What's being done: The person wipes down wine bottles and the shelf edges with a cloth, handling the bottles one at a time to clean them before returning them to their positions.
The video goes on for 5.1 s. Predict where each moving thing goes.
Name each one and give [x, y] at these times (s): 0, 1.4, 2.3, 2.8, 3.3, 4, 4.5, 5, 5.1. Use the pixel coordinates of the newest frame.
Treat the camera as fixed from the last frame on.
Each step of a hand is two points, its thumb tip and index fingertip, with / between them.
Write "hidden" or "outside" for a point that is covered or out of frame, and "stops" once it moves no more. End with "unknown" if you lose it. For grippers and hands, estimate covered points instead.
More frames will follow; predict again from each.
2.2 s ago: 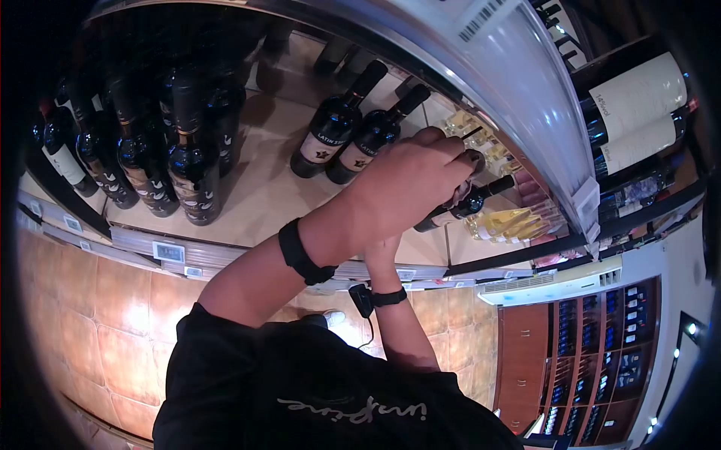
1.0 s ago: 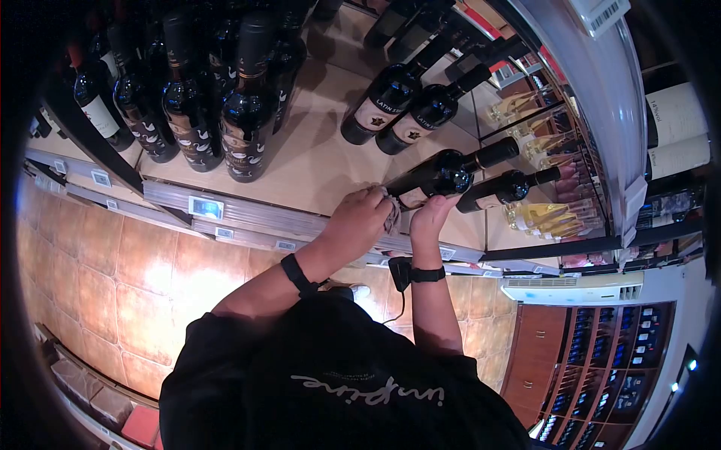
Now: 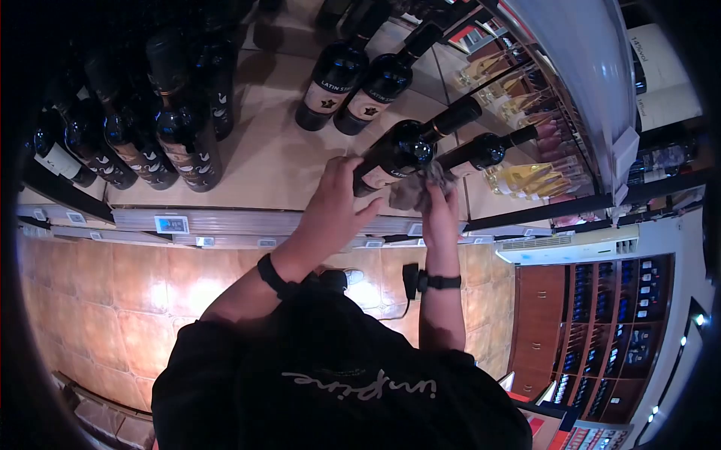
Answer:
grey cleaning cloth: [421, 188] [434, 107] [393, 189] [401, 214] [395, 225] [416, 192] [408, 178] [395, 190] [396, 189]
dark Latin Star wine bottle: [402, 152] [399, 152] [404, 148] [405, 152] [408, 152] [440, 140] hidden hidden hidden
left hand: [377, 202]/[360, 161] [368, 194]/[351, 159] [359, 197]/[353, 159] [379, 196]/[354, 152] [375, 199]/[363, 151] [407, 161]/[411, 129] [411, 141]/[419, 121] [420, 138]/[418, 128] [421, 140]/[418, 131]
right hand: [429, 183]/[432, 171] [476, 108]/[465, 95] [380, 220]/[375, 192] [420, 217]/[416, 211] [379, 187]/[404, 154] [415, 144]/[433, 136] [409, 128]/[421, 114] [412, 135]/[423, 120] [412, 137]/[423, 120]

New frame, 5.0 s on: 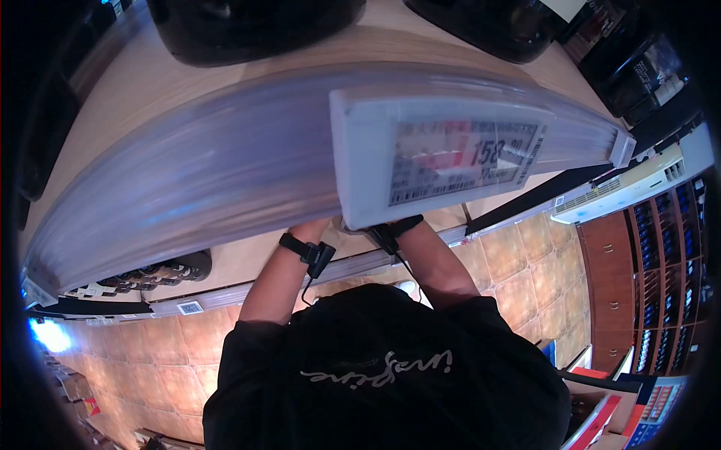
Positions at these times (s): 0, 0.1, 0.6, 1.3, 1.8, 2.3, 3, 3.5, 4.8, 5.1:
grey cleaning cloth: [351, 231] [352, 230] [352, 226] [352, 220] [350, 212] [436, 271] [497, 285] [471, 290] [461, 195] [439, 154]
dark Latin Star wine bottle: [424, 170] [424, 170] [424, 170] [424, 170] [424, 170] [424, 170] [458, 155] [434, 165] [426, 195] [441, 184]
left hand: [355, 170]/[352, 160] [357, 172]/[353, 162] [341, 221]/[336, 200] [333, 234]/[321, 207] [333, 234]/[321, 207] [384, 232]/[377, 206] [459, 173]/[426, 148] [436, 181]/[400, 158] [395, 192]/[366, 162] [413, 143]/[399, 110]
right hand: [347, 170]/[358, 146] [348, 172]/[358, 147] [345, 174]/[355, 148] [331, 167]/[343, 142] [330, 171]/[360, 137] [466, 254]/[452, 238] [494, 269]/[482, 268] [471, 291]/[460, 290] [471, 194]/[469, 172] [439, 164]/[449, 131]

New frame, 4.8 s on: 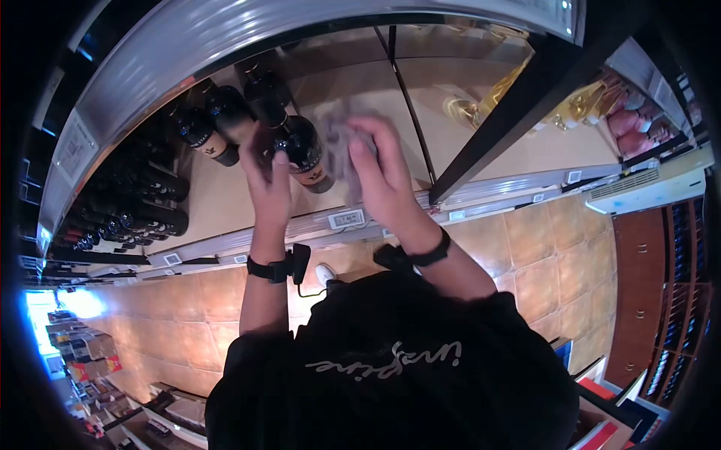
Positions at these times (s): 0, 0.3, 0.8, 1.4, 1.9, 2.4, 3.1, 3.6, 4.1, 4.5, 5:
grey cleaning cloth: [340, 146] [304, 103] [322, 125] [326, 106] [334, 161] [329, 113] [330, 107] [328, 138] [335, 154] [335, 119] [348, 184]
dark Latin Star wine bottle: [300, 150] [284, 136] [277, 122] [303, 147] [306, 150] [305, 146] [301, 144] [305, 148] [306, 150] [298, 141] [303, 151]
left hand: [284, 150]/[258, 124] [258, 99]/[256, 71] [296, 96]/[295, 80] [290, 110]/[302, 96] [291, 109]/[301, 103] [293, 107]/[301, 104] [292, 108]/[298, 107] [293, 109]/[301, 109] [297, 109]/[304, 107] [294, 110]/[302, 104] [287, 112]/[262, 88]
right hand: [353, 144]/[354, 119] [306, 114]/[316, 75] [309, 168]/[302, 141] [326, 122]/[321, 108] [337, 157]/[331, 159] [329, 130]/[322, 120] [327, 127]/[321, 117] [336, 148]/[331, 138] [337, 162]/[336, 152] [321, 158]/[325, 122] [351, 180]/[355, 161]

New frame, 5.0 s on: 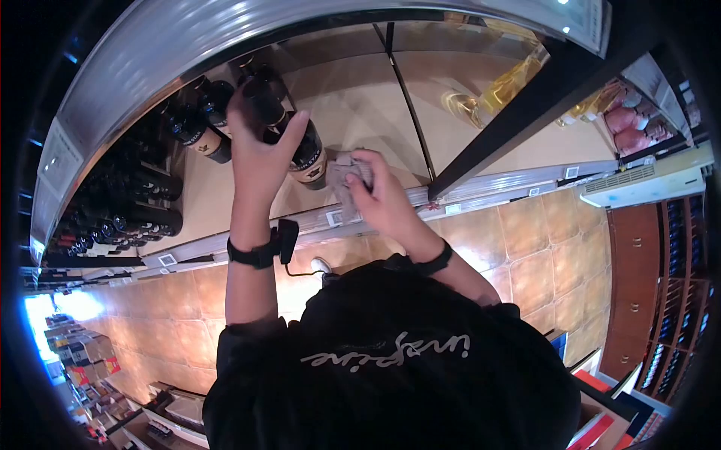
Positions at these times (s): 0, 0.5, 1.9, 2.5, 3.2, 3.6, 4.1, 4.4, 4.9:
grey cleaning cloth: [348, 182] [283, 244] [251, 161] [264, 191] [215, 258] [313, 309] [366, 328] [329, 294] [291, 283]
dark Latin Star wine bottle: [302, 148] [284, 147] [283, 154] [290, 157] [300, 149] stops
left hand: [285, 109]/[258, 84] [276, 227]/[281, 204] [257, 176]/[243, 157] [264, 201]/[256, 188] [212, 268]/[209, 247] [298, 323]/[297, 296] [354, 355]/[359, 331] [306, 325]/[311, 308] [274, 290]/[269, 284]
right hand: [351, 178]/[354, 158] [295, 255]/[279, 217] [253, 122]/[266, 111] [252, 121]/[265, 110] [337, 204]/[338, 185] [386, 315]/[378, 304] [365, 352]/[355, 332] [319, 317]/[319, 302] [279, 308]/[293, 290]

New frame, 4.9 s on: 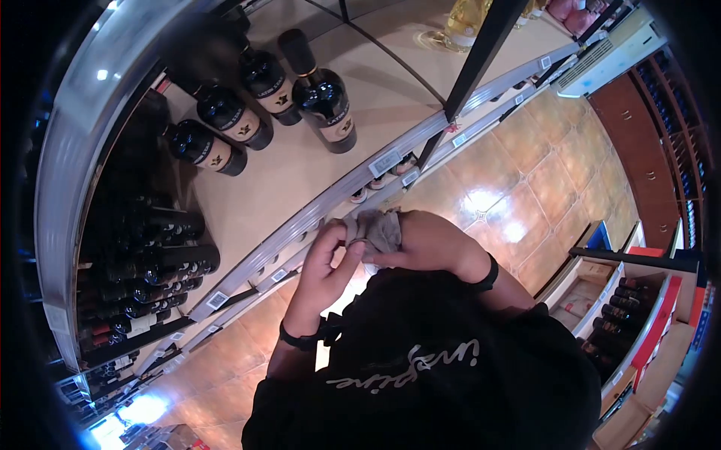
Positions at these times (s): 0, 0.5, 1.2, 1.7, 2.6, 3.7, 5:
grey cleaning cloth: [375, 232] [392, 166] [353, 81] [366, 83] [351, 114] [357, 100] [354, 57]
dark Latin Star wine bottle: [324, 105] [324, 105] [295, 97] [287, 98] [307, 100] [319, 109] [260, 91]
left hand: [362, 246]/[353, 244] [352, 179]/[345, 151] [301, 75]/[300, 61] [310, 77]/[311, 70] [323, 66]/[333, 68] [317, 66]/[329, 68] [345, 111]/[297, 81]
right hand: [373, 264]/[377, 242] [392, 191]/[390, 134] [350, 111]/[363, 67] [360, 126]/[375, 68] [355, 140]/[346, 125] [360, 104]/[347, 103] [342, 88]/[352, 36]

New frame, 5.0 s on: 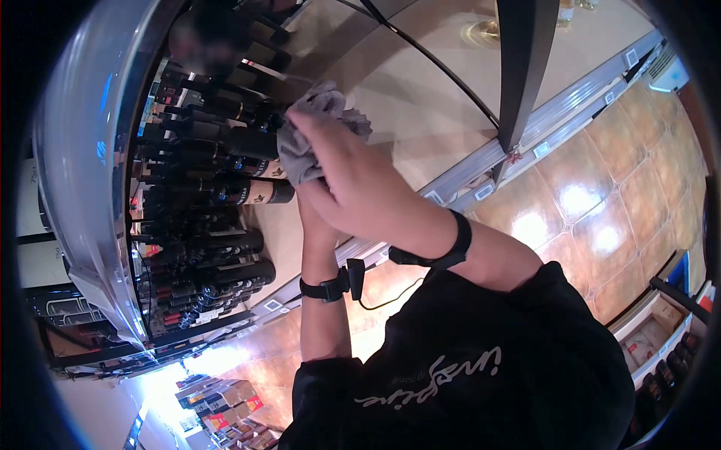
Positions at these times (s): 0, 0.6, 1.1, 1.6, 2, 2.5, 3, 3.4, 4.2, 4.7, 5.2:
grey cleaning cloth: [315, 133] [256, 155] [240, 157] [245, 143] [252, 133] [218, 164] [227, 162] [414, 202] [341, 387] [301, 298] [326, 317]
dark Latin Star wine bottle: [274, 144] [248, 134] [322, 165] [321, 182] [325, 168] [329, 169] [322, 164] [328, 152] [337, 169] stops
left hand: [355, 166]/[300, 135] [362, 170]/[313, 140] [359, 174]/[308, 151] [351, 174]/[326, 151] [357, 173]/[306, 150] [359, 170]/[308, 150] [356, 175]/[303, 152] [356, 177]/[300, 154] [339, 372]/[359, 318] [290, 300]/[293, 275] [330, 315]/[338, 294]
right hand: [312, 174]/[302, 108] [259, 170]/[234, 97] [230, 173]/[214, 142] [241, 170]/[239, 138] [249, 161]/[244, 138] [218, 173]/[192, 163] [240, 167]/[200, 160] [458, 152]/[408, 133] [319, 404]/[342, 396] [333, 326]/[307, 316] [339, 337]/[329, 318]

